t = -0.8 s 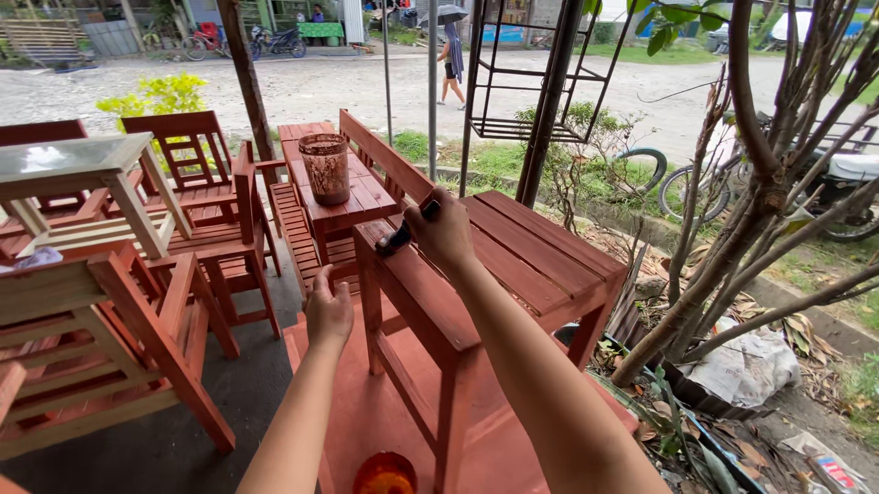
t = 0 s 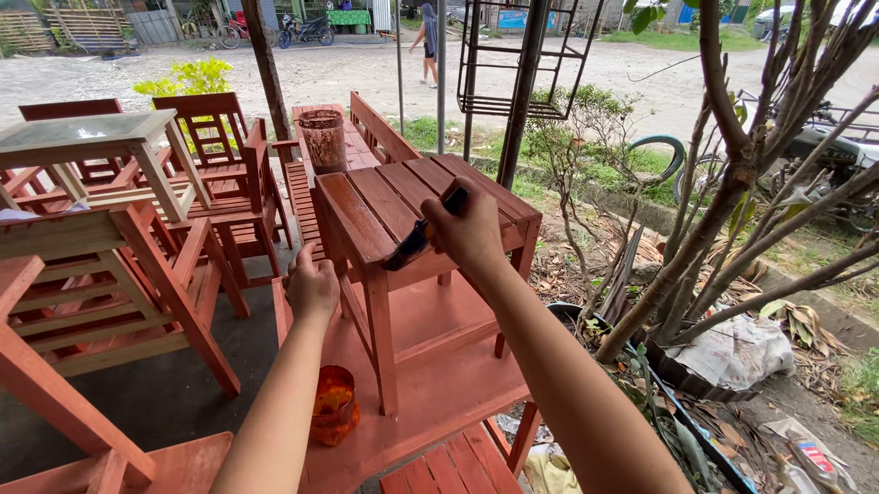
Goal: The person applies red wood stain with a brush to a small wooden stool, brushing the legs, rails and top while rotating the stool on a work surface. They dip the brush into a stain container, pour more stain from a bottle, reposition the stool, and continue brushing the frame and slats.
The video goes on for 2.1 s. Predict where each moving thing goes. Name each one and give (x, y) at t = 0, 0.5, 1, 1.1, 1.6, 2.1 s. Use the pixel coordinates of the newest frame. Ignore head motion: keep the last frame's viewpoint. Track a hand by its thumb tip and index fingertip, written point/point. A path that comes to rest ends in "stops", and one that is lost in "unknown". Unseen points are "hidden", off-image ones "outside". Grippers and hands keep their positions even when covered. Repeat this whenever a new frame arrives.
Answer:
black-handled paintbrush: (423, 231) (346, 164) (335, 164) (333, 169) (354, 200) (385, 234)
small flat gray scraper: hidden (263, 210) (248, 205) (251, 208) (261, 218) (277, 232)
left hand: (325, 256)/(310, 239) (291, 227)/(275, 206) (270, 227)/(257, 207) (270, 229)/(258, 209) (291, 239)/(275, 217) (313, 254)/(294, 232)
right hand: (426, 200)/(439, 210) (343, 146)/(362, 150) (327, 150)/(343, 146) (328, 158)/(342, 152) (353, 177)/(365, 180) (387, 208)/(402, 214)

